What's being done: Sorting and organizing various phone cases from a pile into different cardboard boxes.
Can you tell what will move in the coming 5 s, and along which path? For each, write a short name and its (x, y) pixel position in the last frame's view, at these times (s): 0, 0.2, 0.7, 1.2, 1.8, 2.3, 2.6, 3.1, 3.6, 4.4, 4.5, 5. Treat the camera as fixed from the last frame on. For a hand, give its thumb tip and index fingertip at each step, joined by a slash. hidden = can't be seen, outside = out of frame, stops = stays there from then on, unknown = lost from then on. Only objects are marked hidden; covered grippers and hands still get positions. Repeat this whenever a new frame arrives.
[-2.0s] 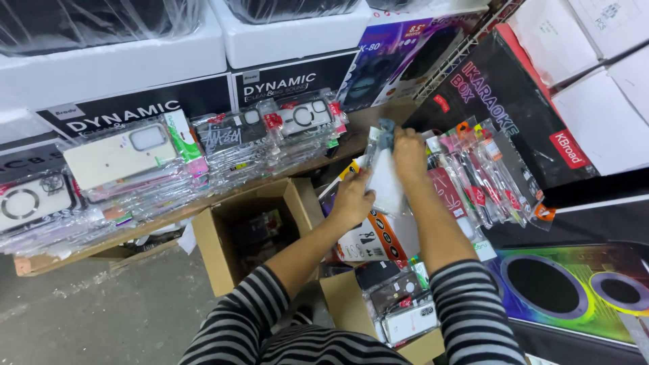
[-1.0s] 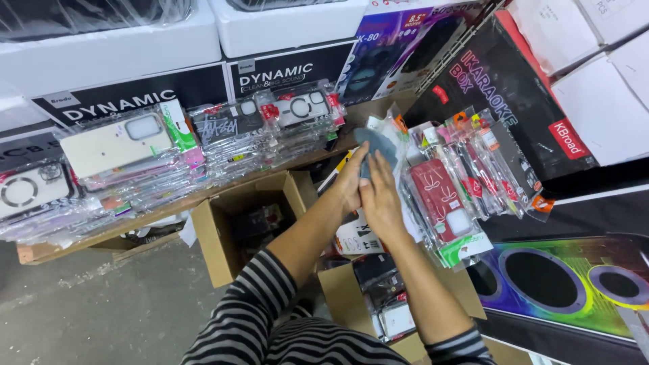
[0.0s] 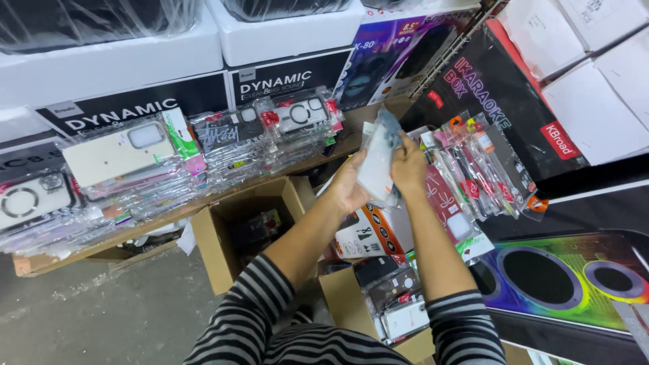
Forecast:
grey-blue cleaning cloth: (388, 130) (394, 144) (388, 149) (388, 149) (392, 161) (374, 161) (384, 138) (420, 111) (424, 152) (401, 118) (404, 113) (468, 161)
clear case in orange-topped packet: (377, 162) (363, 134) (489, 176) (542, 160) (517, 156) stops
clear ring case in green-topped packet: hidden (404, 159) (404, 159) (404, 159) (404, 159) (388, 156) (388, 157) (392, 155) (386, 146) (371, 167) (370, 167) (403, 141)
left hand: (365, 148)/(381, 154) (352, 135)/(357, 126) (450, 209)/(484, 189) (518, 168)/(533, 163) (404, 152)/(408, 131) (370, 189)/(359, 163) (374, 187)/(366, 166) (411, 190)/(395, 155) (390, 141)/(385, 126) (371, 157)/(369, 148) (375, 160)/(372, 146) (397, 184)/(404, 152)
right hand: (400, 151)/(396, 134) (406, 156)/(402, 143) (550, 184)/(555, 161) (562, 210)/(573, 204) (500, 199)/(497, 182) (376, 196)/(371, 172) (384, 159)/(383, 136) (435, 125)/(430, 108) (432, 172)/(429, 150) (381, 153)/(384, 125) (392, 148)/(392, 120) (463, 141)/(440, 132)

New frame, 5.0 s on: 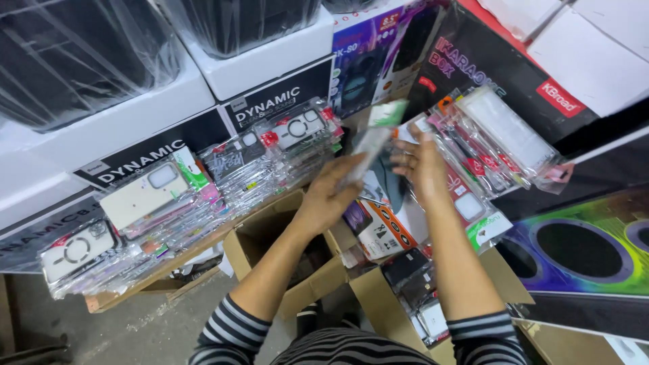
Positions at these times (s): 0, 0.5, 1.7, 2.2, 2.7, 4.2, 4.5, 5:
grey-blue cleaning cloth: (387, 177) (387, 177) (370, 143) (361, 137) (388, 118) (383, 156) stops
clear ring case in green-topped packet: (370, 145) (534, 137) (513, 133) stops
grey graphic case in orange-topped packet: (389, 152) (389, 152) (373, 158) (368, 166) (368, 151) (405, 171) (473, 198) (467, 195)
left hand: (363, 190)/(364, 158) (502, 157)/(538, 145) (367, 189)/(354, 167) (363, 186)/(357, 168) (388, 194)/(370, 163) (378, 213)/(392, 176) (427, 209)/(456, 197) (444, 205)/(459, 199)
right hand: (430, 134)/(412, 127) (586, 176)/(595, 157) (374, 172)/(370, 153) (372, 155)/(370, 134) (404, 127)/(395, 104) (468, 151)/(436, 149) (497, 213)/(514, 195) (485, 218)/(499, 207)

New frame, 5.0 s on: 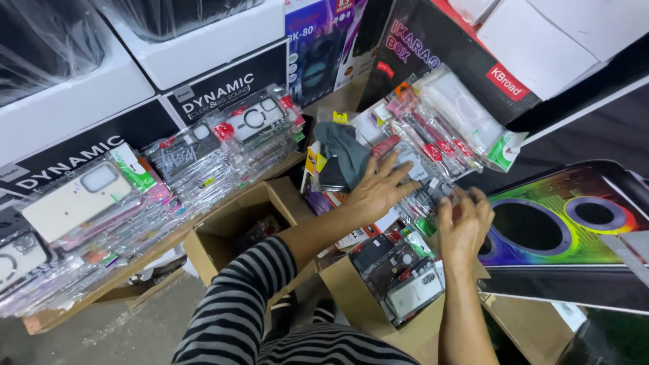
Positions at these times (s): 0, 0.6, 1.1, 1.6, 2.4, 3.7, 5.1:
grey-blue cleaning cloth: (343, 150) (324, 139) (308, 118) (327, 106) (297, 109) (344, 150) (318, 131)
black case in yellow-labelled packet: (331, 162) (318, 156) (309, 153) (311, 144) (294, 166) (429, 182) (409, 186)
left hand: (402, 193)/(416, 185) (321, 180)/(309, 161) (316, 180)/(307, 165) (343, 185)/(323, 152) (286, 154)/(303, 159) (402, 190)/(423, 177) (313, 185)/(306, 179)
right hand: (441, 202)/(453, 191) (328, 171)/(324, 148) (320, 147)/(310, 129) (341, 108)/(331, 88) (313, 134)/(304, 107) (453, 211)/(465, 199) (329, 134)/(325, 130)

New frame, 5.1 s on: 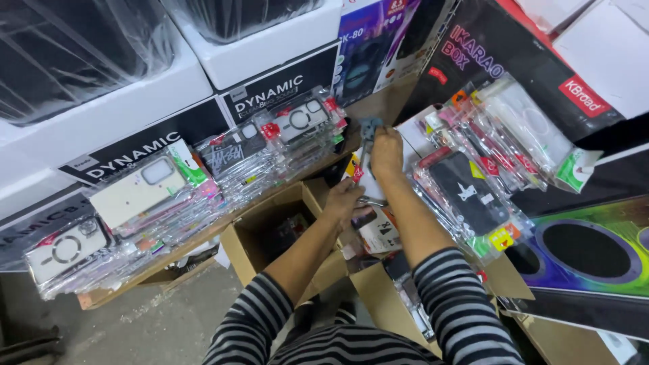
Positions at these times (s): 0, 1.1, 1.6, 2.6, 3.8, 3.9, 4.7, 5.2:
grey-blue cleaning cloth: (370, 132) (348, 145) (381, 124) (381, 160) stops
black case in yellow-labelled packet: (467, 193) (467, 193) (467, 193) (467, 193) (467, 193) (467, 193) (466, 207) (465, 207)
packaged clear case with dark rim: (369, 177) (355, 167) (330, 156) (317, 252) (256, 247) (259, 247) (277, 265) (277, 265)
left hand: (361, 187)/(352, 180) (348, 182)/(340, 174) (312, 179)/(306, 164) (272, 257)/(268, 248) (265, 274)/(253, 258) (274, 265)/(264, 252) (427, 203)/(419, 181) (430, 182)/(425, 171)
right hand: (382, 136)/(377, 131) (359, 169)/(353, 149) (387, 140)/(384, 132) (348, 232)/(346, 213) (340, 252)/(348, 238) (342, 251)/(348, 240) (471, 254)/(492, 235) (466, 256)/(483, 238)

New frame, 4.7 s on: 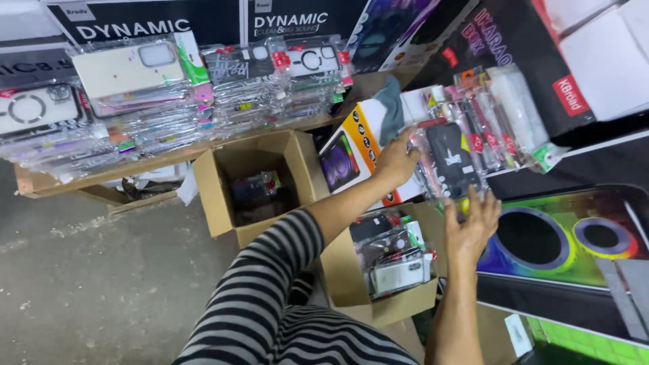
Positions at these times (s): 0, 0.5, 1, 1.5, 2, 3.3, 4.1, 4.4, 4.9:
grey graphic case in orange-topped packet: hidden hidden (443, 158) (443, 158) (443, 158) (446, 161) (294, 180) (275, 184) (250, 186)
black case in yellow-labelled packet: (452, 161) (451, 161) (361, 149) (271, 191) (244, 179) (261, 189) hidden hidden hidden
left hand: (418, 151)/(414, 131) (424, 135)/(422, 125) (315, 150)/(309, 133) (245, 202)/(237, 193) (250, 192)/(236, 182) (427, 145)/(422, 135) (256, 186)/(251, 177) (244, 200)/(235, 188) (261, 191)/(252, 178)
right hand: (446, 203)/(469, 188) (441, 205)/(461, 189) (400, 189)/(421, 164) (309, 197)/(307, 182) (311, 193)/(313, 178) (435, 207)/(456, 193) (328, 189)/(324, 171) (302, 184)/(300, 169) (317, 198)/(316, 183)

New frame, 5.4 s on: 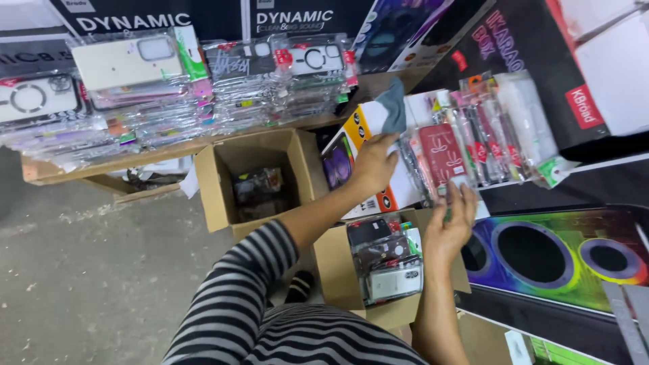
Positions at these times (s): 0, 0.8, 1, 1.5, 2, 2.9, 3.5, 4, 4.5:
packaged red case with bows: (443, 159) (450, 158) (442, 155) (330, 162) (260, 177) (260, 190) (260, 190) (260, 190) hidden
packaged white case with barcode: hidden hidden hidden (454, 177) (454, 177) (449, 173) (451, 176) (417, 164) (285, 176)
left hand: (396, 154)/(399, 135) (436, 134)/(446, 113) (418, 133)/(417, 110) (295, 160)/(290, 149) (240, 196)/(227, 183) (405, 149)/(411, 135) (439, 159)/(436, 136) (381, 147)/(371, 135) (248, 187)/(248, 180)
right hand: (440, 201)/(449, 184) (439, 212)/(454, 196) (443, 208)/(463, 192) (371, 188)/(374, 167) (302, 188)/(301, 171) (459, 210)/(466, 196) (454, 219)/(466, 208) (449, 202)/(461, 186) (321, 186)/(315, 171)

